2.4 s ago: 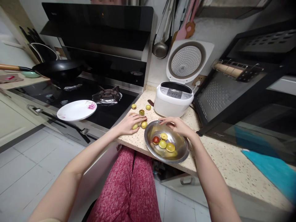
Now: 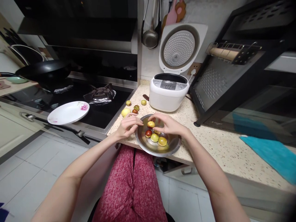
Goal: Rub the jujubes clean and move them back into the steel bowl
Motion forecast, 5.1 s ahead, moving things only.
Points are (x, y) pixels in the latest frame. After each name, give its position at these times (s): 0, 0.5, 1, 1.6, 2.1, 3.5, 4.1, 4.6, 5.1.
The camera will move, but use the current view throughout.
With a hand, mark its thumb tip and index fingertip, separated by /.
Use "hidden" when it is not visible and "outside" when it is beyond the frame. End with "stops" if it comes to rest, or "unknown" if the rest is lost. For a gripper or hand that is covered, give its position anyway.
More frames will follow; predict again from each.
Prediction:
yellow jujube with brown patches: (151, 124) (150, 125) (151, 127) (143, 128) stops
red and yellow jujube: (135, 112) (135, 112) (135, 112) (135, 112) (134, 111) (146, 122) (157, 130) (159, 132) (158, 133)
left hand: (138, 125)/(143, 127) (137, 134)/(140, 135) (137, 134)/(140, 136) (130, 128)/(133, 135) (135, 110)/(136, 110) (145, 126)/(145, 116) (139, 112)/(140, 115) (132, 103)/(133, 109) (136, 107)/(138, 107)
right hand: (153, 129)/(147, 122) (153, 129)/(145, 125) (154, 130)/(147, 127) (151, 126)/(147, 125) (154, 115)/(151, 117) (149, 126)/(143, 119) (160, 134)/(155, 129) (160, 134)/(155, 134) (157, 131)/(154, 130)

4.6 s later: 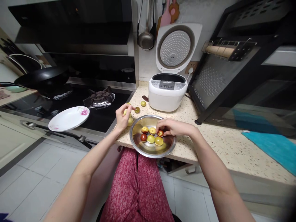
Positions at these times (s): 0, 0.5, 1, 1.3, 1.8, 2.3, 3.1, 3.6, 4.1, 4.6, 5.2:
olive-brown jujube: (137, 110) (137, 110) (137, 110) (137, 112) (138, 110) (145, 117) (149, 123) (148, 145) (147, 143) stops
left hand: (132, 106)/(134, 111) (136, 109)/(138, 109) (136, 114)/(139, 109) (137, 116)/(140, 110) (141, 113)/(140, 108) (144, 122)/(146, 114) (144, 122)/(146, 115) (139, 115)/(143, 117) (130, 107)/(136, 108) (127, 109)/(133, 112) (127, 110)/(133, 113)
right hand: (162, 135)/(157, 135) (159, 132)/(155, 131) (155, 130)/(152, 130) (154, 129)/(152, 129) (154, 122)/(152, 123) (150, 121)/(146, 113) (149, 128)/(145, 121) (151, 151)/(144, 146) (149, 140)/(143, 137) (150, 107)/(146, 107) (144, 107)/(140, 106)

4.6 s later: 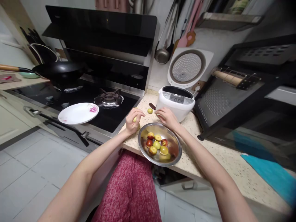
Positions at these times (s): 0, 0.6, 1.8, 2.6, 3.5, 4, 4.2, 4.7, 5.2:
small green jujube: (150, 111) hidden (163, 150) (161, 154) stops
small yellow-brown jujube: (136, 109) (136, 109) (136, 109) hidden (135, 110) (134, 111) (133, 106) (157, 123) (159, 132)
left hand: (140, 114)/(144, 117) (140, 114)/(145, 119) (142, 117)/(146, 121) (140, 109)/(143, 107) (133, 112)/(139, 110) (134, 112)/(137, 113) (134, 107)/(137, 106) (156, 127)/(161, 122) (158, 135)/(161, 125)
right hand: (158, 115)/(154, 114) (150, 114)/(146, 112) (167, 154)/(160, 151) (160, 143)/(157, 143) (159, 139)/(157, 141) (159, 139)/(157, 141) (160, 139)/(157, 140) (164, 129)/(160, 124) (160, 134)/(154, 129)

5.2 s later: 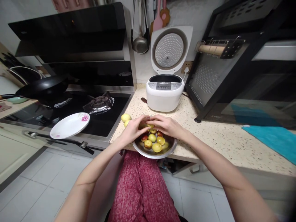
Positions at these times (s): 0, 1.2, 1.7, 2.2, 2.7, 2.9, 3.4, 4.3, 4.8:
small yellow-brown jujube: (151, 125) (155, 133) (155, 133) (155, 133) hidden hidden hidden hidden hidden
large pale green jujube: (127, 123) (130, 124) (131, 124) (138, 120) (151, 125) (152, 126) (150, 131) stops
large pale yellow jujube: (126, 118) (126, 118) (126, 118) (126, 118) (126, 118) (127, 118) (128, 118) (145, 120) (154, 123)
left hand: (151, 129)/(152, 119) (128, 124)/(132, 123) (127, 127)/(133, 125) (141, 124)/(143, 114) (151, 130)/(154, 118) (136, 117)/(138, 110) (130, 123)/(129, 117) (146, 126)/(147, 116) (152, 131)/(152, 116)
right hand: (153, 127)/(146, 124) (156, 127)/(149, 129) (154, 126)/(151, 128) (153, 126)/(147, 121) (150, 133)/(148, 120) (151, 133)/(148, 122) (151, 139)/(144, 127) (151, 129)/(147, 117) (154, 131)/(150, 119)

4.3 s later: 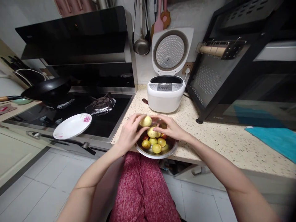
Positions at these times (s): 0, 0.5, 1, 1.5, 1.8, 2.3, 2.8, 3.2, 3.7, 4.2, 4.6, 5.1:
steel bowl: (155, 139) (155, 139) (155, 139) (155, 139) (156, 138) (155, 139) (154, 137) (153, 127) (146, 123) (148, 122) (154, 122) (162, 131)
large pale yellow jujube: (146, 121) (155, 124) (164, 135) (161, 133) (161, 133) (161, 133) (161, 133) (161, 133) hidden hidden hidden hidden
left hand: (147, 127)/(148, 117) (153, 132)/(153, 117) (151, 130)/(155, 123) (148, 128)/(153, 124) (144, 124)/(151, 121) (147, 125)/(153, 123) (157, 140)/(161, 124) (155, 130)/(151, 112) (149, 122)/(143, 110) (146, 120)/(144, 115) (150, 124)/(148, 117) (151, 127)/(148, 116)
right hand: (152, 130)/(148, 118) (155, 132)/(152, 120) (167, 141)/(159, 132) (163, 138)/(157, 128) (162, 125)/(159, 122) (173, 150)/(168, 147) (168, 152)/(162, 150) (161, 129)/(160, 131) (151, 115)/(154, 118) (152, 112)/(158, 115) (157, 109)/(163, 112) (169, 122)/(173, 125)

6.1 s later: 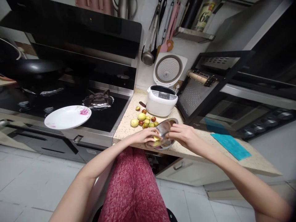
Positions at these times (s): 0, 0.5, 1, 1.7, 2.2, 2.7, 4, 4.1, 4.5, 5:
steel bowl: (162, 135) (163, 140) (159, 143) (164, 143) stops
red and yellow jujube: (154, 119) (154, 119) (154, 119) (154, 119) (154, 119) (154, 119) (154, 119) (155, 120) (155, 119) (151, 126)
yellow jujube: hidden hidden hidden (147, 121) (150, 124) (156, 131) (157, 136) stops
left hand: (156, 141)/(162, 141) (137, 117)/(139, 113) (135, 116)/(137, 112) (145, 125)/(147, 119) (146, 127)/(146, 122) (146, 133)/(150, 134) (144, 132)/(145, 137) stops
right hand: (169, 135)/(167, 141) (172, 151)/(169, 152) (168, 163)/(164, 154) (152, 122)/(146, 117) (150, 127)/(145, 120) (157, 134)/(152, 132) (160, 119)/(155, 118) (159, 120)/(154, 118) (159, 121)/(155, 119) (155, 129)/(151, 125)

